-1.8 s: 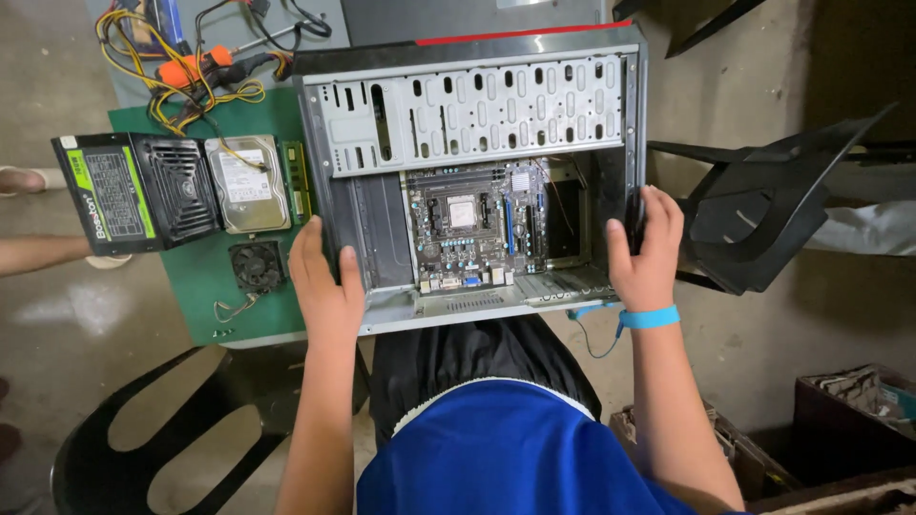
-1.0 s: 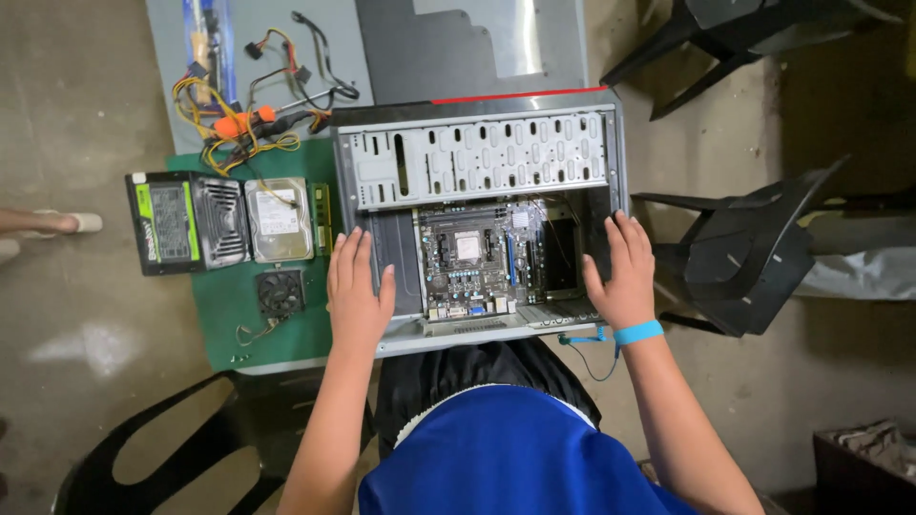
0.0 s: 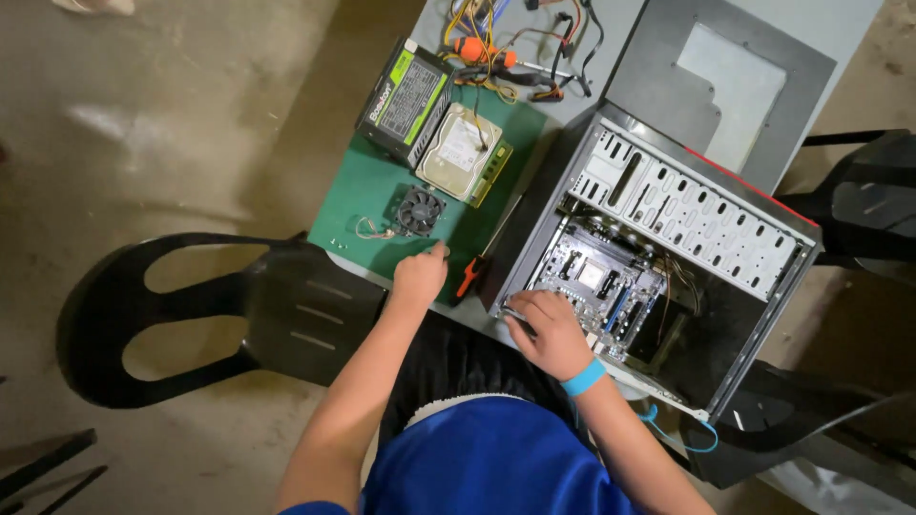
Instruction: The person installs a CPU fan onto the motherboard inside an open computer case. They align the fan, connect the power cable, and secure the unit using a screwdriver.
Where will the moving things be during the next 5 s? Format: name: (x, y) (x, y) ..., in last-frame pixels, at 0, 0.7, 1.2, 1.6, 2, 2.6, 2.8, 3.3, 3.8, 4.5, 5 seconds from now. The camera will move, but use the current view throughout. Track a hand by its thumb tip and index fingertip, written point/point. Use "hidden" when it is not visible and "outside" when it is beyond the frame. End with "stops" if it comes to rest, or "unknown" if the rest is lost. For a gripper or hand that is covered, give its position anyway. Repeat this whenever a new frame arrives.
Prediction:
left hand: (443, 265)/(439, 247) (455, 270)/(451, 259) (616, 317)/(608, 299) (606, 317)/(607, 302) (608, 314)/(610, 307) (613, 310)/(606, 302) (617, 311)/(610, 304) (618, 311)/(613, 307) (626, 312)/(622, 311) (615, 313)/(606, 306) (619, 309)/(611, 305)
right hand: (506, 318)/(507, 306) (650, 339)/(656, 333) (723, 364)/(732, 362) (735, 366)/(739, 366) stops

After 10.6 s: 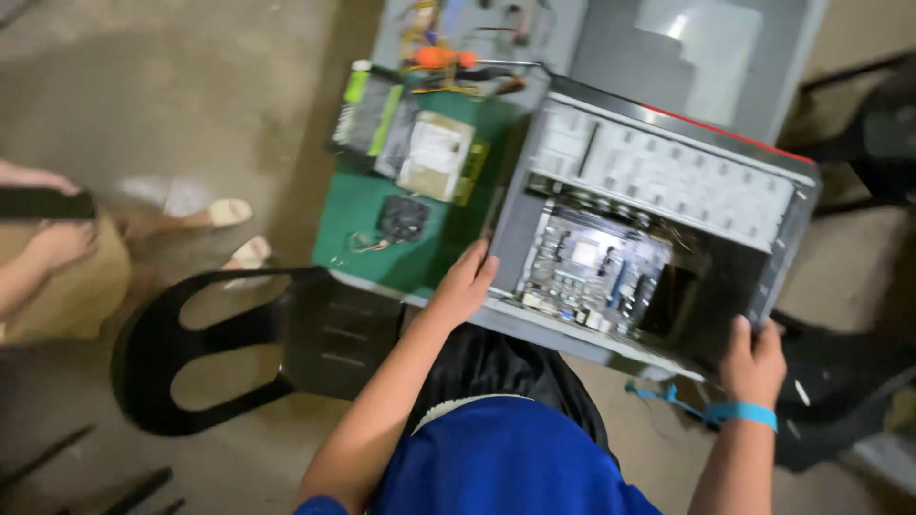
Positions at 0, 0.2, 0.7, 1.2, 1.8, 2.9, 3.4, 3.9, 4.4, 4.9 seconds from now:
black CPU cooling fan: (402, 219) (402, 219) (405, 222) (488, 240) (640, 269) (609, 259) (596, 257) (592, 259) (613, 268) (602, 269)
left hand: (491, 258)/(488, 245) (422, 243)/(413, 253) (424, 243)/(389, 218) (478, 281)/(489, 206) (587, 279)/(646, 237) (594, 290)/(603, 251) (576, 279)/(580, 246) (574, 275)/(584, 249) (590, 285)/(614, 254) (589, 282)/(622, 246)
right hand: (741, 321)/(749, 317) (737, 317)/(773, 309) (575, 284)/(583, 267) (520, 302)/(546, 219) (637, 299)/(658, 230) (596, 291)/(621, 240) (611, 262)/(606, 268) (623, 263)/(613, 272) (639, 259)/(624, 277) (620, 259)/(611, 278)

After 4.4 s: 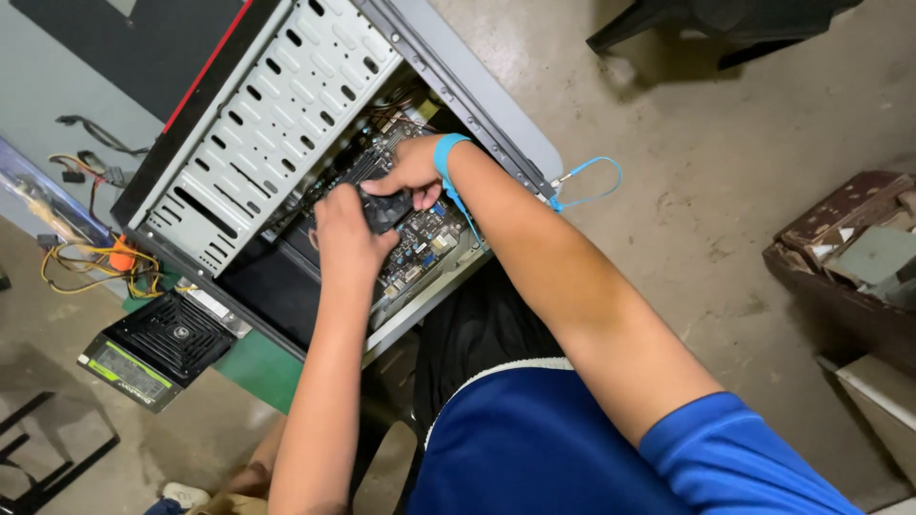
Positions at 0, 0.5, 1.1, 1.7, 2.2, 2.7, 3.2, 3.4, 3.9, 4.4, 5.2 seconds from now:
left hand: (389, 239)/(358, 207) (383, 240)/(353, 193) (393, 241)/(357, 199) (392, 244)/(351, 205) (387, 247)/(351, 205) (385, 247)/(351, 205) (390, 249)/(352, 205) (389, 250)/(351, 205) (385, 249)/(349, 205) (392, 247)/(350, 204) (367, 229)/(366, 222)
right hand: (368, 190)/(402, 195) (379, 189)/(404, 200) (383, 183)/(404, 203) (377, 191)/(406, 206) (380, 188)/(412, 198) (395, 185)/(404, 195) (392, 201)/(408, 199) (396, 194)/(406, 191) (400, 185)/(407, 197) (405, 188)/(407, 193) (410, 233)/(357, 195)

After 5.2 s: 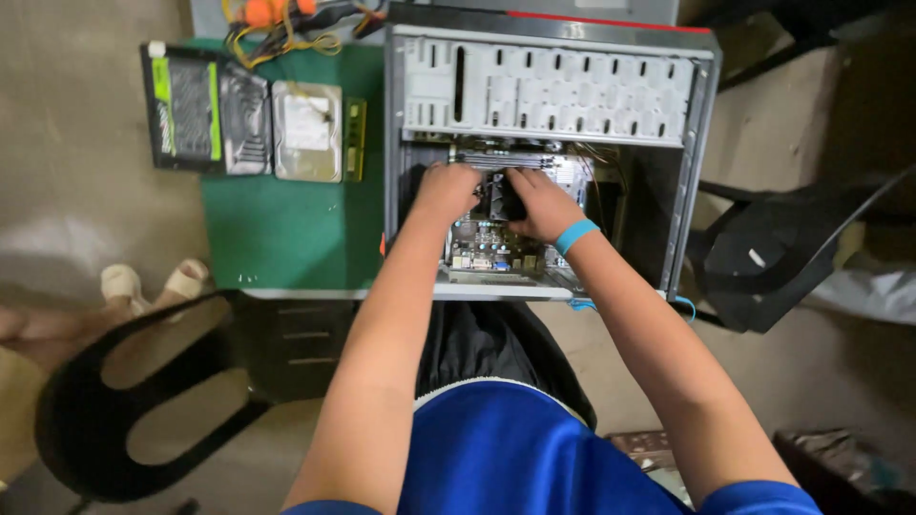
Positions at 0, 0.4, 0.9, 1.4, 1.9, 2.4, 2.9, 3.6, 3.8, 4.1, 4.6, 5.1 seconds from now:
left hand: (474, 195)/(474, 190) (470, 194)/(481, 181) (472, 213)/(478, 179) (475, 200)/(473, 187) (475, 199)/(479, 192) (474, 183)/(484, 176) (461, 169)/(468, 153) (481, 197)/(476, 185) (478, 185)/(477, 188) (479, 188)/(479, 186) (471, 192)/(476, 189) (472, 199)/(471, 190)

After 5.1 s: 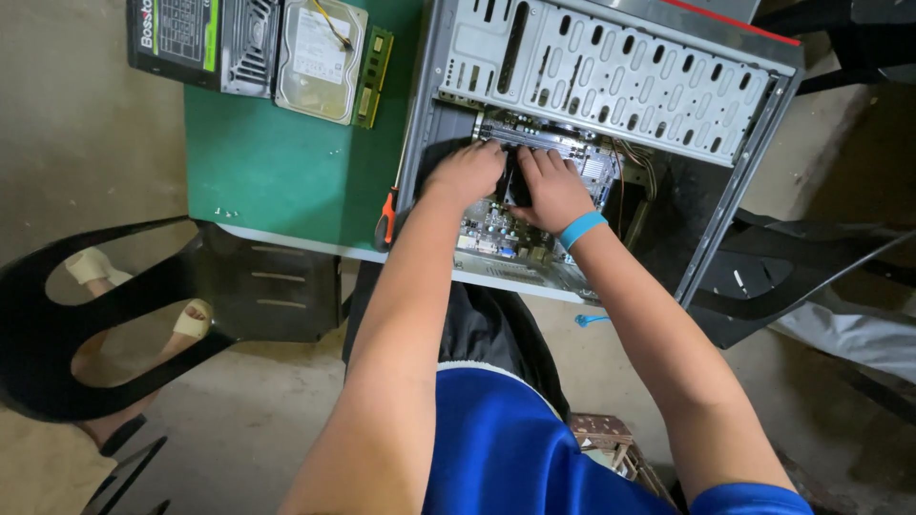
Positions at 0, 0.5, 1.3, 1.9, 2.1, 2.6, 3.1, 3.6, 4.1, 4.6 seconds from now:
black CPU cooling fan: (511, 177) (509, 174) (512, 174) (512, 179) (530, 181) (530, 180) (530, 183) (530, 183) (528, 182) (522, 183)
left hand: (491, 175)/(492, 166) (497, 172)/(489, 170) (514, 175)/(499, 182) (506, 172)/(492, 177) (499, 164)/(484, 161) (496, 178)/(500, 162) (498, 190)/(503, 189) (494, 188)/(495, 200) (496, 189)/(494, 202) (500, 189)/(486, 190)
right hand: (513, 217)/(521, 149) (510, 216)/(520, 149) (511, 207)/(522, 150) (509, 215)/(522, 152) (522, 219)/(541, 147) (535, 219)/(553, 157) (531, 217)/(547, 160) stops

